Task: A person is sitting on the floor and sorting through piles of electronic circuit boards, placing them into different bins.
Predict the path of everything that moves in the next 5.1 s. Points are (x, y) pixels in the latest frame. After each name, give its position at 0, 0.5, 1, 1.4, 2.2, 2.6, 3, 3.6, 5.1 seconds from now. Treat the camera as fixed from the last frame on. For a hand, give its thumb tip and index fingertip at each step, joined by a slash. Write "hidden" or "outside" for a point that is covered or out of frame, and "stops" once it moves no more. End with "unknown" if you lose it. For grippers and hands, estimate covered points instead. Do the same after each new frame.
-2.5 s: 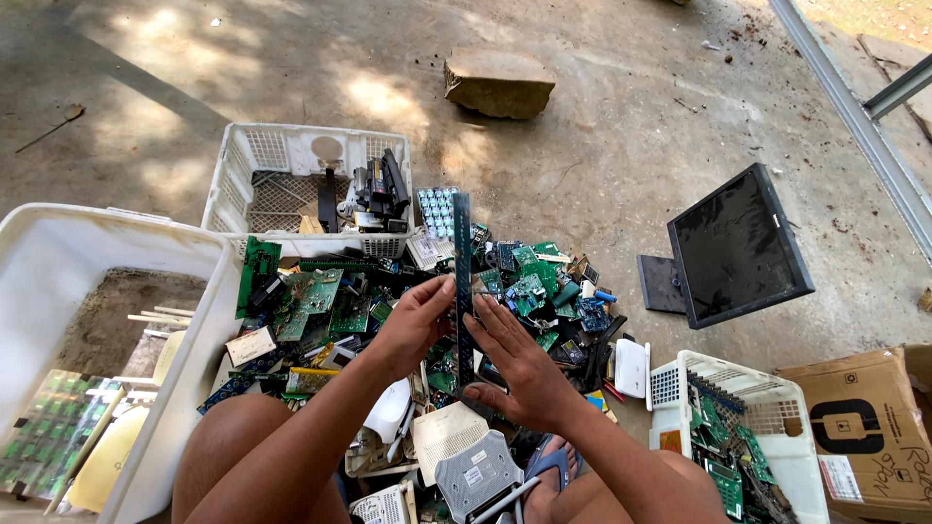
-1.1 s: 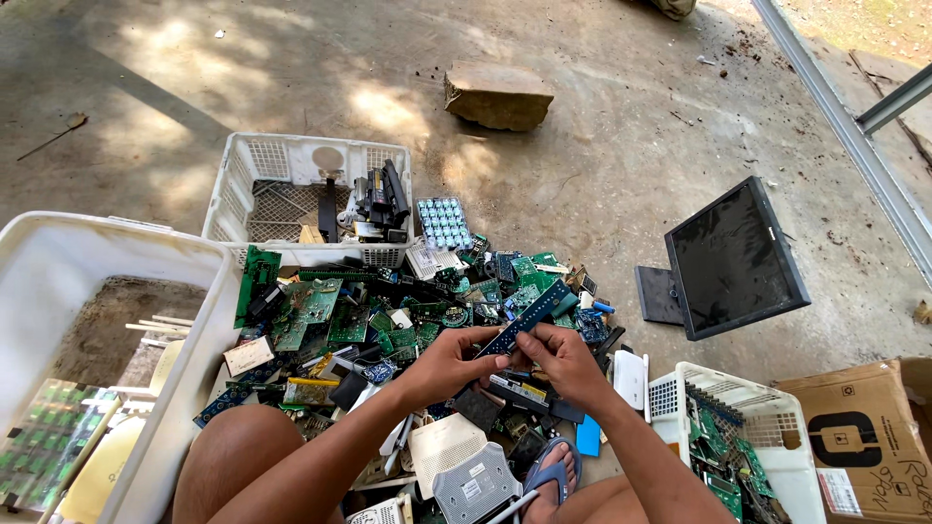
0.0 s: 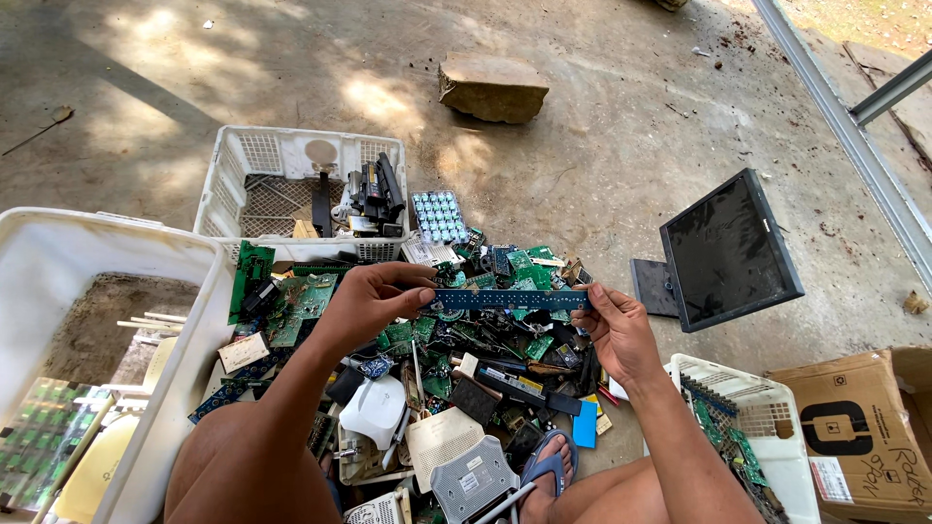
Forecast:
long narrow blue circuit board: (511, 300) (488, 290) (496, 278) (494, 283) (501, 276) (503, 276) (491, 282) (471, 306) (496, 316)
left hand: (435, 303)/(436, 276) (430, 287)/(431, 271) (428, 285)/(417, 240) (429, 286)/(423, 250) (415, 275)/(415, 252) (416, 276)/(417, 255) (400, 259)/(410, 255) (400, 258)/(403, 239) (444, 318)/(447, 295)
right hand: (595, 292)/(580, 289) (571, 299)/(563, 286) (592, 294)/(587, 271) (576, 303)/(592, 274) (593, 294)/(603, 272) (596, 293)/(606, 272) (591, 292)/(577, 299) (536, 349)/(516, 352) (562, 330)/(561, 314)

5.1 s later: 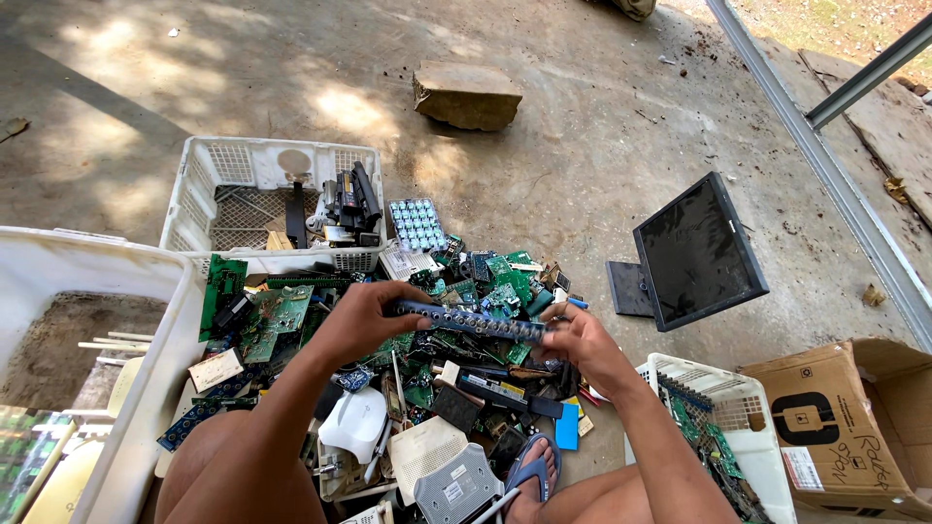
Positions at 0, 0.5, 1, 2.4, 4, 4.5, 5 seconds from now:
long narrow blue circuit board: (475, 322) (471, 308) (723, 321) (668, 425) stops
small green circuit board with blue transformer: hidden hidden hidden hidden hidden (442, 333) (486, 321)
left hand: (424, 326)/(426, 302) (431, 308)/(437, 270) (434, 411)/(442, 365) (440, 444)/(430, 407) unknown
right hand: (541, 333)/(540, 317) (487, 365)/(482, 353) (717, 355)/(716, 361) (644, 360)/(642, 342) (402, 387)/(398, 375) (446, 348)/(441, 332) (503, 334)/(492, 309)

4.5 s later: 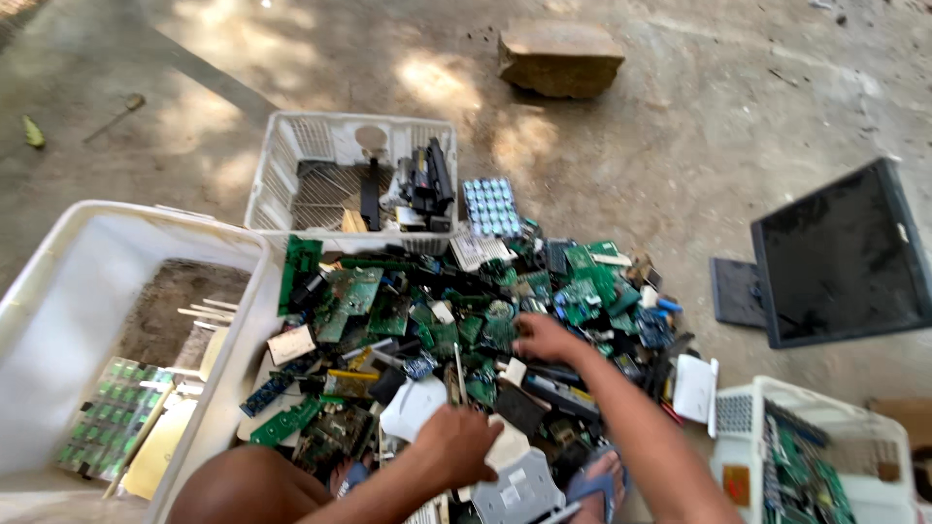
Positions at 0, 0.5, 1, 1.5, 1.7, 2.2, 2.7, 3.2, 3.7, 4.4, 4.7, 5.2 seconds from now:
small green circuit board with blue transformer: (513, 333) (566, 357) (559, 394) (558, 380) (561, 386) (558, 398) stops
left hand: (494, 472)/(491, 437) (530, 358)/(540, 341) (537, 410)/(545, 363) (545, 387)/(540, 345) (549, 395)/(545, 356) (547, 402)/(547, 364) (544, 398)/(545, 359) (542, 401)/(551, 359) (549, 414)/(555, 360) (554, 420)/(552, 366) (550, 419)/(550, 367) (545, 420)/(546, 366)
right hand: (515, 351)/(511, 332) (586, 377)/(574, 340) (583, 440)/(561, 382) (566, 401)/(552, 366) (562, 394)/(557, 357) (582, 413)/(572, 356) (567, 436)/(564, 349) (578, 422)/(570, 351) (573, 409)/(574, 361) (565, 410)/(567, 367) stops

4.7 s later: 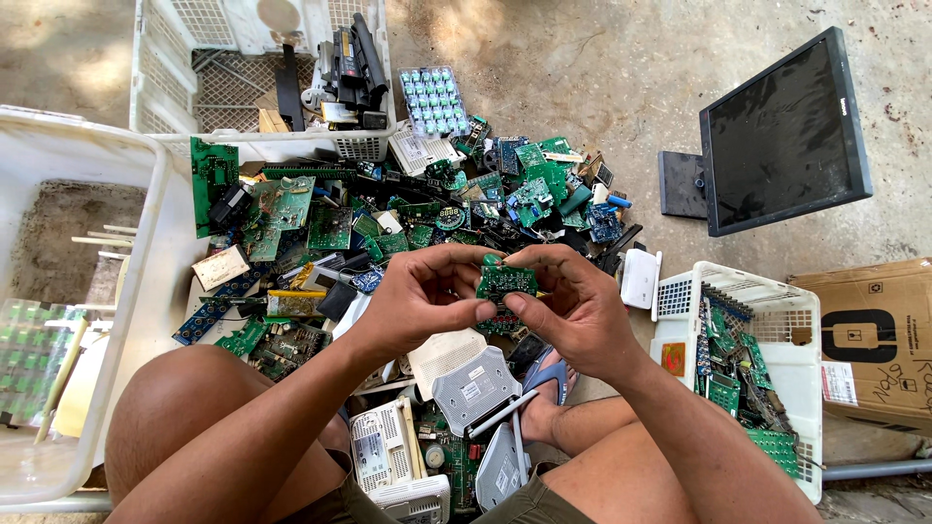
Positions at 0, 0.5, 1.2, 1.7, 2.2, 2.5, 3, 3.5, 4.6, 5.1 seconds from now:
small green circuit board with blue transformer: (505, 291) (503, 292) (504, 293) (504, 292) (513, 256) (506, 261) (490, 279) (502, 296) (501, 294) (489, 288)
left hand: (494, 310)/(492, 259) (489, 311)/(489, 258) (489, 311)/(491, 259) (487, 304)/(492, 253) (473, 269)/(473, 257) (462, 257)/(463, 251) (492, 309)/(481, 231) (492, 324)/(504, 256) (495, 331)/(498, 256) (495, 303)/(496, 261)
right hand: (512, 299)/(511, 255) (506, 298)/(506, 256) (509, 296)/(505, 258) (510, 290)/(505, 250) (542, 269)/(559, 230) (524, 290)/(525, 221) (510, 306)/(511, 249) (515, 292)/(518, 264) (515, 289)/(513, 269) (507, 291)/(503, 268)

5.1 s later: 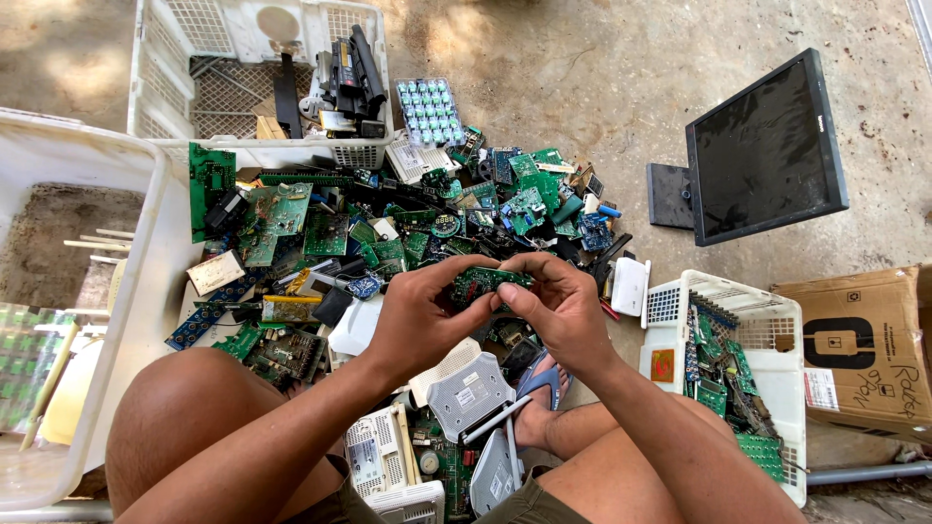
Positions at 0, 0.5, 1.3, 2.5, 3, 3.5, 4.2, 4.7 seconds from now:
small green circuit board with blue transformer: (489, 287) (489, 289) (507, 273) (502, 265) (514, 258) (507, 253) (500, 249) (502, 246)
left hand: (496, 301)/(497, 260) (500, 302)/(501, 260) (467, 268)/(484, 236) (468, 294)/(467, 230) (477, 298)/(471, 221) (477, 290)/(462, 211) stops
right hand: (507, 291)/(503, 268) (506, 289)/(506, 272) (518, 297)/(511, 291) (555, 280)/(549, 246) (561, 278)/(559, 247) (557, 271)/(555, 247) (543, 274)/(544, 242) (538, 272)/(541, 222)

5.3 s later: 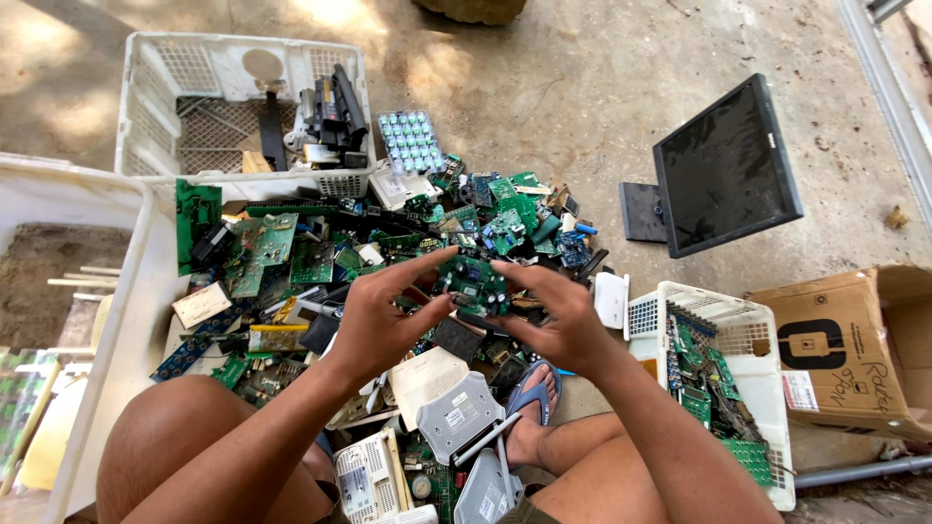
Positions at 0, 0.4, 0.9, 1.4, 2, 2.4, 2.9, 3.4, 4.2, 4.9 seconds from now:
small green circuit board with blue transformer: (475, 285) (489, 298) (585, 289) (744, 413) (690, 395) hidden hidden hidden hidden hidden
olive green circuit board with capacitors: hidden hidden hidden hidden hidden hidden hidden (453, 275) (498, 270) (506, 300)
flat green circuit board: hidden hidden hidden hidden hidden hidden hidden hidden (452, 302) (388, 236)
left hand: (451, 301)/(447, 245) (462, 310)/(469, 267) (486, 377)/(497, 295) (446, 405)/(464, 341) (398, 406)/(403, 354) (415, 432)/(420, 373) (449, 462)/(453, 390) (450, 449)/(453, 384) (434, 300)/(434, 299) (474, 331)/(472, 274)
right hand: (494, 313)/(497, 258) (481, 326)/(493, 268) (568, 300)/(594, 248) (734, 414)/(746, 407) (684, 393)/(689, 392) (672, 346)/(673, 342) (450, 288)/(456, 273) (455, 269)/(455, 262) (521, 290)/(516, 278) (522, 316)/(523, 318)

